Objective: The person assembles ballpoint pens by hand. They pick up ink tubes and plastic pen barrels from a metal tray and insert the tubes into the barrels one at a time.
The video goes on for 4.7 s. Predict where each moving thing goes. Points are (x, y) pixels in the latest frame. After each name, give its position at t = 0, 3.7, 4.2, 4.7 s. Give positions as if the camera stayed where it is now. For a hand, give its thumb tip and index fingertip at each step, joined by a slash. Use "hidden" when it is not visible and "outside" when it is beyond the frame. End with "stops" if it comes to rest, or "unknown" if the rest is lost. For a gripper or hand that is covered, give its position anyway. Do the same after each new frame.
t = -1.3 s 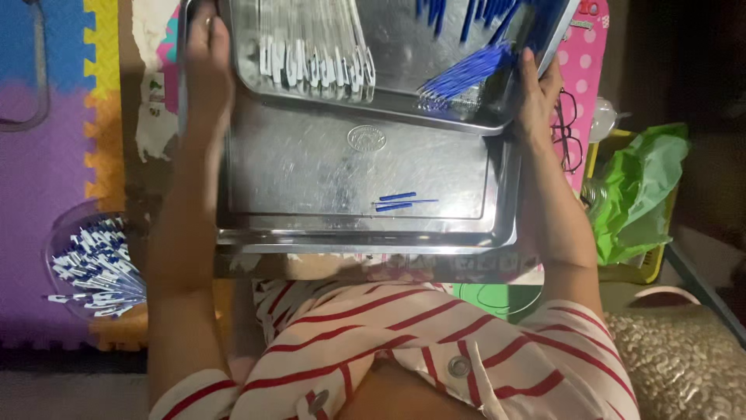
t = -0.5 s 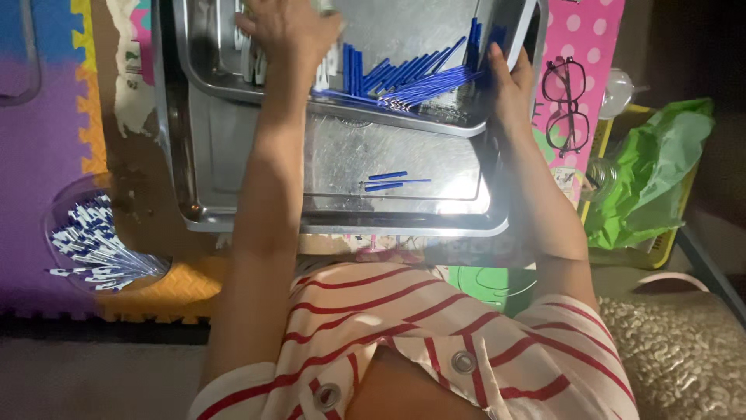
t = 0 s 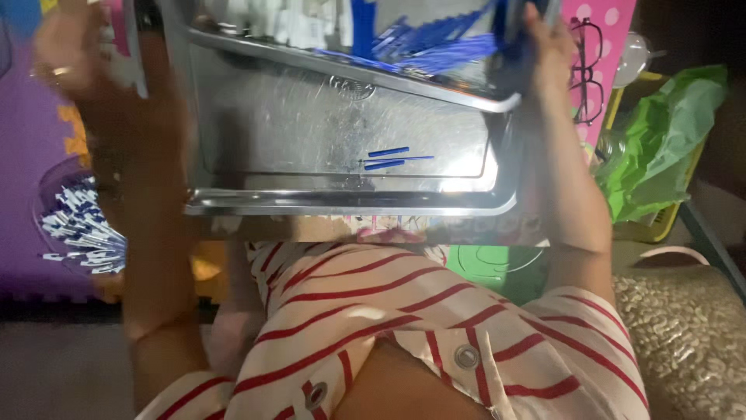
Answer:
smaller steel tray: (350, 23) (366, 108) (365, 109) (333, 138)
right hand: (530, 11)/(532, 11) (462, 112)/(465, 78) (392, 183)/(409, 187) (350, 222)/(368, 240)

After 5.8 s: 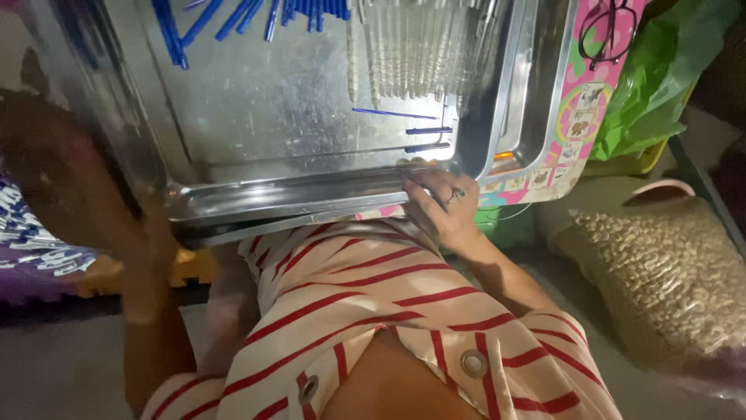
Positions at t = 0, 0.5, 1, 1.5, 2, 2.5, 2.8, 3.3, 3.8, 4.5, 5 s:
thin blue ink tube: (394, 113) (394, 113) (377, 113) (363, 113) (433, 134) (465, 84) (491, 114) (459, 162) (448, 157) (384, 156) (372, 156)
tiny metal spring: hidden hidden hidden hidden hidden hidden hidden (369, 170) (366, 165) (338, 151) (349, 156)
left hand: (162, 196)/(99, 145) (212, 251)/(206, 230) (266, 277)/(261, 274) outside outside outside (357, 147)/(356, 133) (358, 172)/(357, 163) (358, 162)/(358, 158) (363, 164)/(364, 154) (364, 169)/(366, 173)
right hand: (405, 194)/(408, 181) (428, 206)/(435, 175) (395, 123)/(379, 111) (400, 132)/(373, 102) (409, 97)/(411, 99) (472, 78)/(487, 76) (516, 103)/(524, 94) (480, 153)/(490, 150) (473, 152)/(483, 147) (390, 152)/(387, 151) (393, 134)/(388, 134)

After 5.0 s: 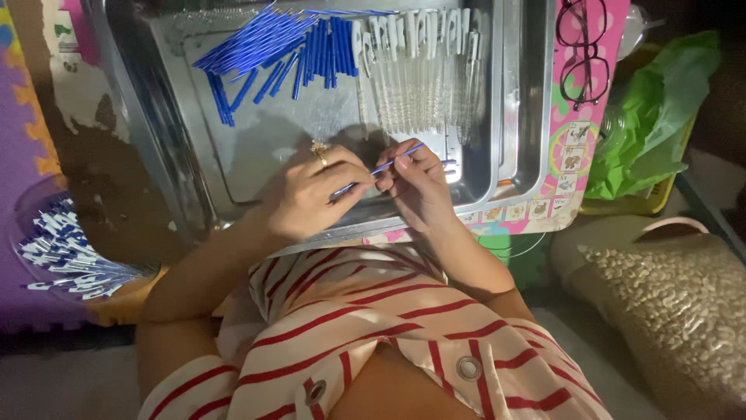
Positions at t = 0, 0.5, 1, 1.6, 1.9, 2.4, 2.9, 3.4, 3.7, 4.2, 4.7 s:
thin blue ink tube: (379, 169) (393, 161) (399, 161) (439, 167) (429, 171) (393, 179) hidden hidden hidden hidden hidden
clear pen barrel with white clip: (360, 72) (357, 69) (349, 95) (359, 198) (354, 198) (361, 201) (356, 203) (275, 165) (272, 179) (320, 187) (326, 209)
dark blue pen plunger: hidden hidden hidden hidden hidden hidden hidden hidden hidden (413, 133) (386, 183)
tiny metal spring: (360, 176) (369, 182) (378, 182) (391, 181) (390, 182) hidden hidden hidden hidden hidden hidden
left hand: (372, 180)/(373, 182) (361, 37)/(334, 35) (362, 69)/(355, 62) (378, 214)/(380, 184) (370, 204)/(378, 185) (368, 203)/(384, 184) (361, 202)/(362, 183) (262, 161)/(267, 129) (260, 161)/(272, 124) (329, 196)/(331, 162) (358, 208)/(355, 196)
right hand: (399, 158)/(395, 158) (405, 153)/(401, 149) (414, 154)/(412, 146) (459, 164)/(458, 157) (443, 169)/(448, 162) (401, 178)/(427, 147) (382, 206)/(369, 171) (325, 96)/(315, 80) (317, 89)/(313, 76) (435, 115)/(434, 100) (407, 179)/(413, 161)

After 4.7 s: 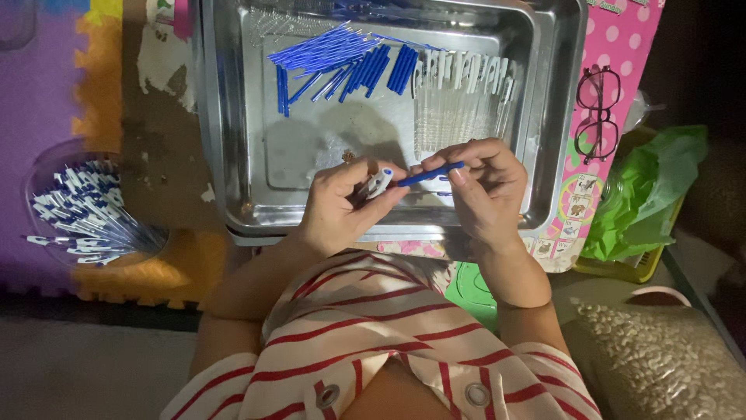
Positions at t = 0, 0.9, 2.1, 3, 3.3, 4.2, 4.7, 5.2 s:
clear pen barrel with white clip: (369, 190) (364, 188) (388, 210) (390, 212) (394, 212) (406, 217) (430, 215) (427, 215)
dark blue pen plunger: (430, 174) (404, 188) (455, 185) (461, 183) (460, 184) (467, 193) (484, 174) (482, 169)
left hand: (402, 190)/(402, 178) (396, 196)/(383, 171) (391, 209)/(408, 189) (414, 217)/(420, 189) (421, 216)/(425, 190) (429, 223)/(433, 199) (428, 233)/(446, 220) (432, 238)/(451, 215)
right hand: (451, 172)/(457, 159) (410, 187)/(405, 177) (489, 182)/(486, 168) (478, 175)/(478, 167) (475, 177)/(476, 168) (480, 184)/(474, 181) (489, 169)/(494, 160) (482, 166)/(487, 159)

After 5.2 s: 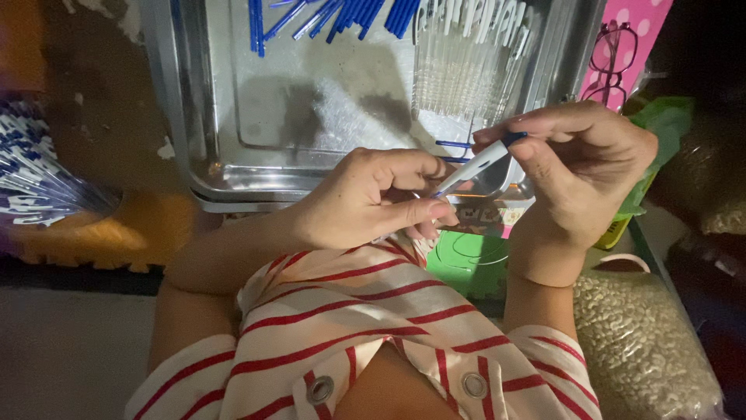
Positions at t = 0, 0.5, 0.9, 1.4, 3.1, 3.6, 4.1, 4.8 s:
clear pen barrel with white clip: (441, 190) (439, 192) (439, 191) (445, 169) (412, 159) (413, 184) (408, 197) (411, 182)
dark blue pen plunger: (511, 139) (508, 143) (507, 138) (495, 116) (453, 112) (458, 125) (459, 132) (459, 142)
left hand: (445, 217)/(467, 191) (444, 218)/(467, 193) (440, 215)/(468, 184) (442, 194)/(451, 162) (408, 167)/(414, 140) (422, 209)/(431, 176) (415, 212)/(422, 189) (407, 191)/(408, 166)
right hand: (513, 137)/(517, 127) (514, 144)/(506, 130) (529, 141)/(524, 126) (455, 185)/(507, 106) (411, 165)/(490, 91) (518, 239)/(587, 167) (440, 218)/(456, 146) (404, 192)/(486, 110)

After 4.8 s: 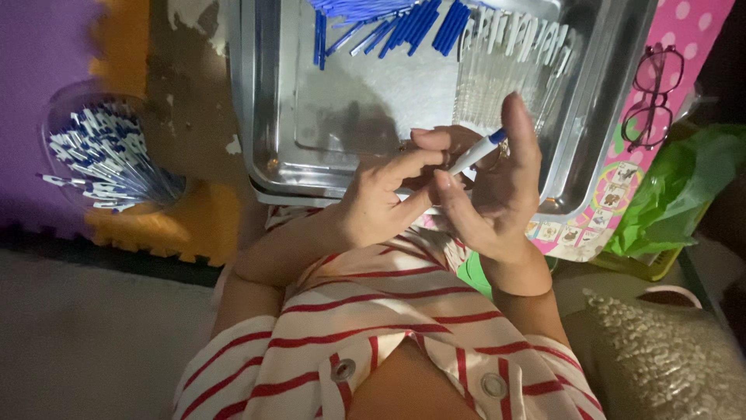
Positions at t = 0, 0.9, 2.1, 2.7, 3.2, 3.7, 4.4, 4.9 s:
clear pen barrel with white clip: (450, 173) (474, 161) (294, 113) (212, 126) (81, 188) hidden hidden hidden
dark blue pen plunger: (497, 136) (514, 129) (278, 28) hidden hidden hidden hidden hidden
left hand: (445, 184)/(447, 161) (437, 193)/(451, 178) (297, 142)/(320, 130) (215, 159)/(237, 137) (105, 199)/(82, 197) (130, 199)/(114, 200) (112, 207)/(92, 212) (268, 18)/(259, 11)
right hand: (443, 181)/(523, 102) (524, 116)/(486, 141) (599, 126)/(609, 59) (546, 149)/(574, 110) (536, 154)/(562, 117) (527, 155)/(550, 124) (497, 114)/(492, 97) (446, 73)/(439, 54)

